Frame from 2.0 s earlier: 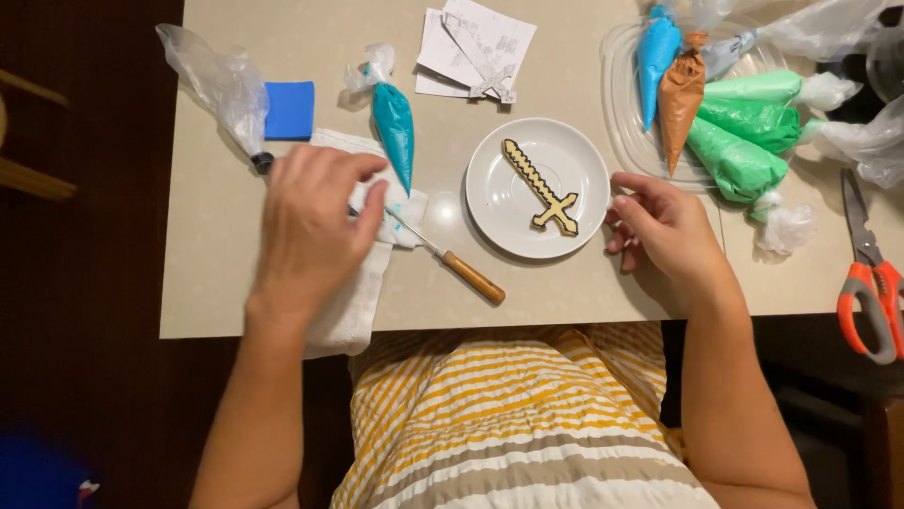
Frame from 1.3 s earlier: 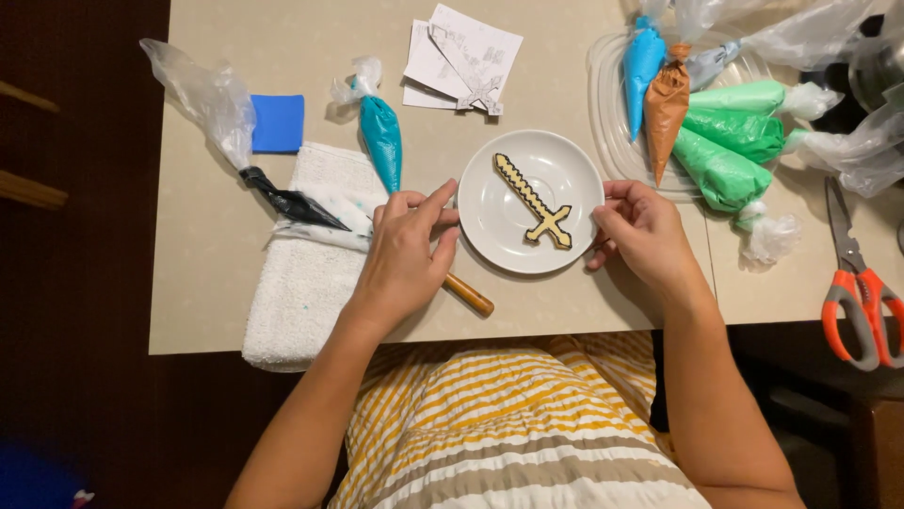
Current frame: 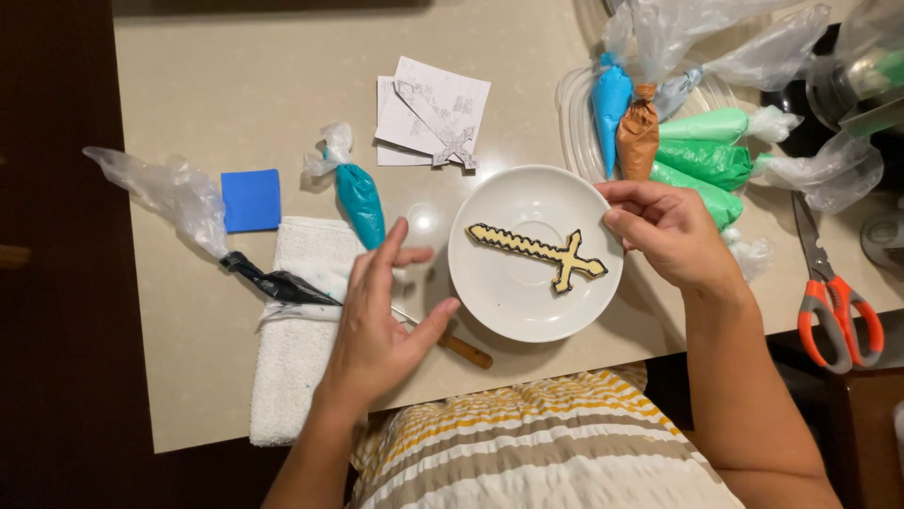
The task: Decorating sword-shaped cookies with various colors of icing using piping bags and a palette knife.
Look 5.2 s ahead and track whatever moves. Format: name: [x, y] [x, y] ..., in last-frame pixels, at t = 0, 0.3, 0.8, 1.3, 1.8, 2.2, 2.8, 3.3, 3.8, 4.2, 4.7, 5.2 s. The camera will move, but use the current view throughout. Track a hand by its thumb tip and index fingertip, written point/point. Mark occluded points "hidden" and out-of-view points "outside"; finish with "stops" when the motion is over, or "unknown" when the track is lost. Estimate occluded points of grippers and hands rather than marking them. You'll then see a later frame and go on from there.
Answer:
white saucer: [535, 253] [540, 260] [529, 259] [513, 247] [512, 239] stops
sword cookie with black zigzag outline: [538, 253] [544, 258] [532, 258] [519, 243] [520, 230] stops
wooden-handled scribe tool: [449, 341] [449, 341] [449, 341] [449, 341] [449, 341] [449, 341] [411, 328] [586, 320] [554, 299] stops
left hand: [452, 309]/[402, 219] [476, 287]/[462, 182] [450, 271]/[426, 168] [342, 306]/[314, 233] [344, 339]/[289, 289] [355, 322]/[288, 280] [373, 309]/[328, 262] [441, 283]/[416, 201] [467, 260]/[465, 158] [469, 255]/[463, 143] stops
right hand: [609, 216]/[594, 193] [607, 221]/[591, 200] [590, 226]/[576, 208] [561, 205]/[548, 189] [546, 185]/[534, 174] [499, 268]/[488, 248] [472, 348]/[444, 309] [610, 348]/[605, 318] [571, 318]/[568, 302] [563, 310]/[559, 299] [566, 312]/[556, 304] [569, 315]/[559, 304]

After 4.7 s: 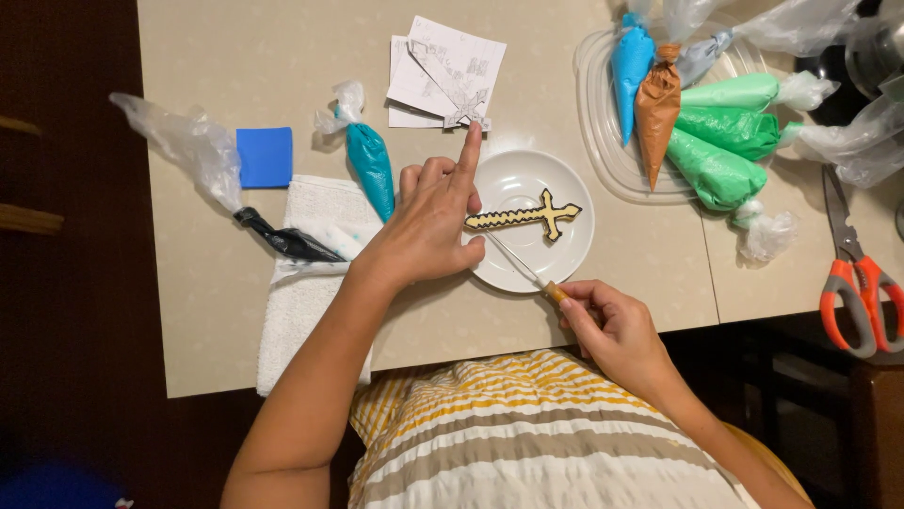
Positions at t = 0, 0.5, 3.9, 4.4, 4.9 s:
sword cookie with black zigzag outline: [524, 216] [521, 220] outside outside hidden
left hand: [474, 244]/[469, 122] [474, 241]/[466, 124] outside outside unknown

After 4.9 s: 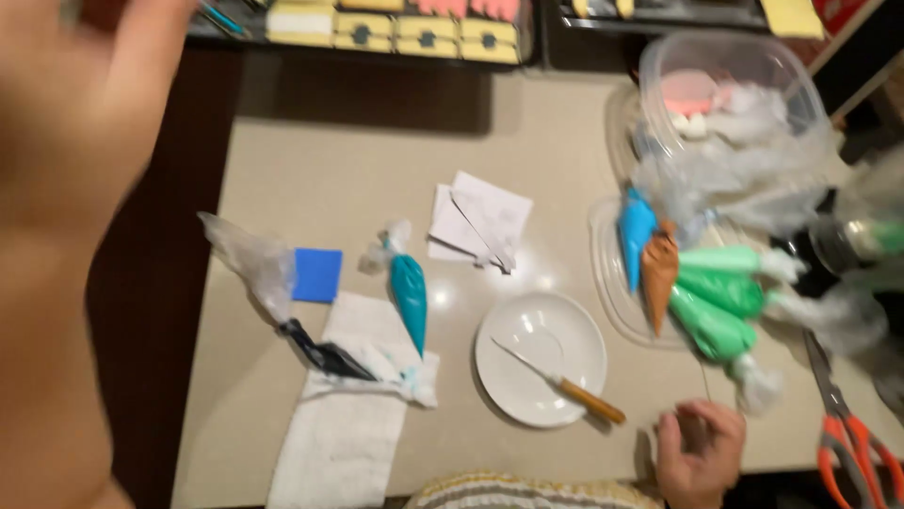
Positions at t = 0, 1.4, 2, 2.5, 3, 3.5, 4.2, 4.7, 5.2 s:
wooden-handled scribe tool: [561, 383] [561, 383] [561, 383] [561, 383] [561, 383] [561, 383] [561, 383] [561, 383] [484, 403]
plain sword cookie: hidden hidden hidden hidden [631, 186] [576, 319] [533, 362] [525, 350] [525, 350]
right hand: [670, 421]/[700, 411] [725, 346]/[757, 333] unknown

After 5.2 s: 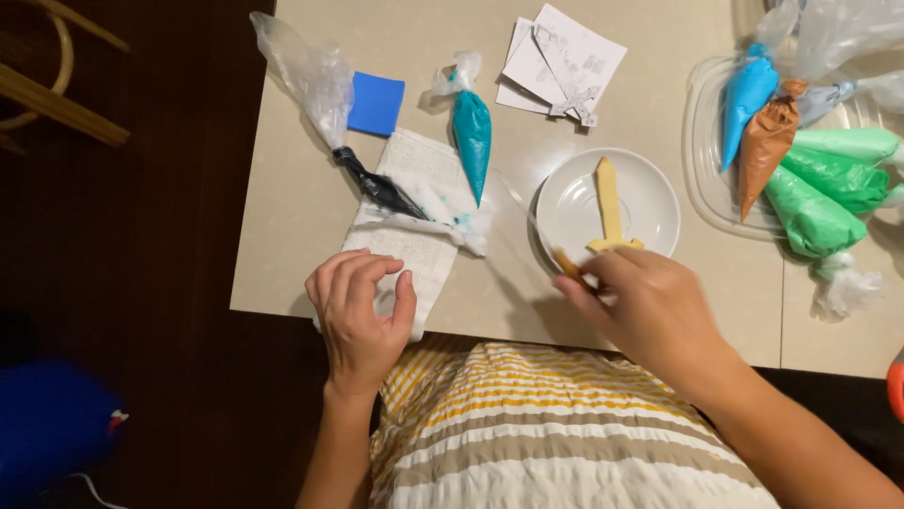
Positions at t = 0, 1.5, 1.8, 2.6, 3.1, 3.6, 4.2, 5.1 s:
wooden-handled scribe tool: [561, 257] [467, 216] stops
teal icing piping bag: [472, 131] [478, 106] [662, 39] [708, 100] stops
black icing piping bag: [355, 170] [355, 170] [355, 170] [355, 170] [355, 170] [341, 165] [672, 251] [800, 268]
left hand: [407, 275]/[395, 264] [405, 268]/[403, 247] [400, 270]/[397, 250] [436, 262]/[438, 241] [345, 162]/[324, 167] [346, 134]/[330, 159] [671, 197]/[666, 145] [806, 355]/[822, 391]
right hand: [563, 281]/[586, 276] [474, 143]/[473, 125] [660, 78]/[656, 51] [654, 240]/[668, 209] [638, 231]/[656, 209] [629, 225]/[631, 212] [664, 257]/[641, 302] [843, 232]/[870, 206]

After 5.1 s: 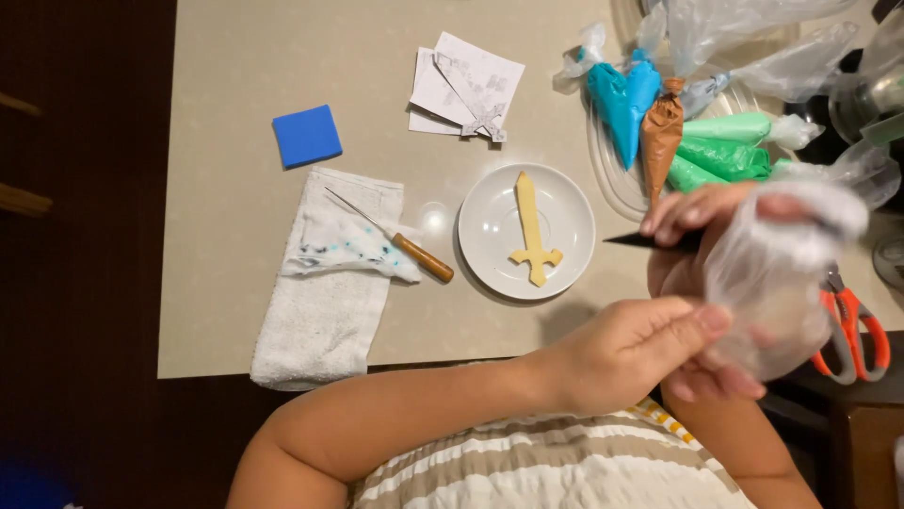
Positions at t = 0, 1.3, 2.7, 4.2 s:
black icing piping bag: [691, 242] [602, 118] [567, 127] [572, 118]
left hand: [704, 320]/[725, 349] [378, 303]/[377, 288] [329, 295]/[330, 283] [454, 192]/[463, 158]
right hand: [721, 205]/[739, 179] [622, 69]/[624, 96] [550, 110]/[567, 118] [551, 95]/[569, 107]

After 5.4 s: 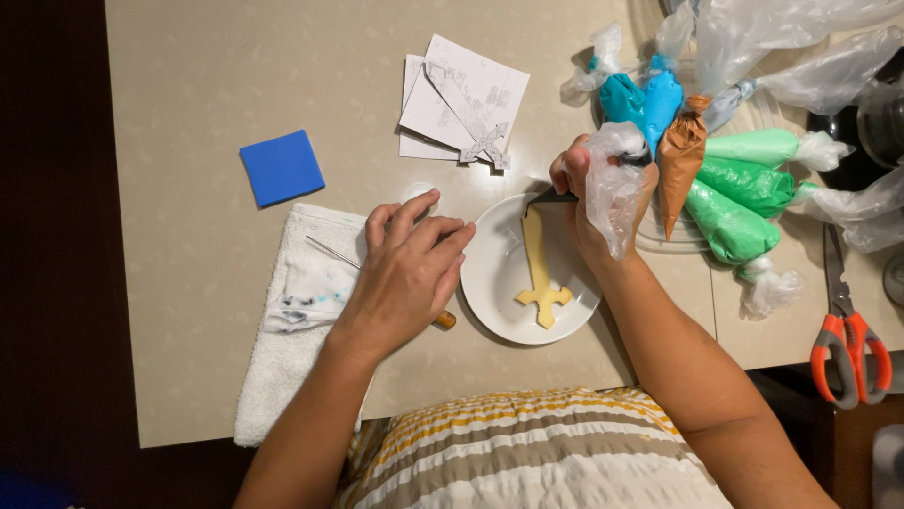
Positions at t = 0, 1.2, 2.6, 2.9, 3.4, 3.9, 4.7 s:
black icing piping bag: [593, 187] [597, 193] [620, 203] [595, 204] [593, 211] [596, 267] [572, 268]
right hand: [577, 146]/[594, 161] [577, 156]/[604, 165] [634, 177]/[623, 186] [588, 185]/[597, 178] [595, 202]/[596, 197] [617, 293]/[603, 281] [577, 284]/[574, 273]

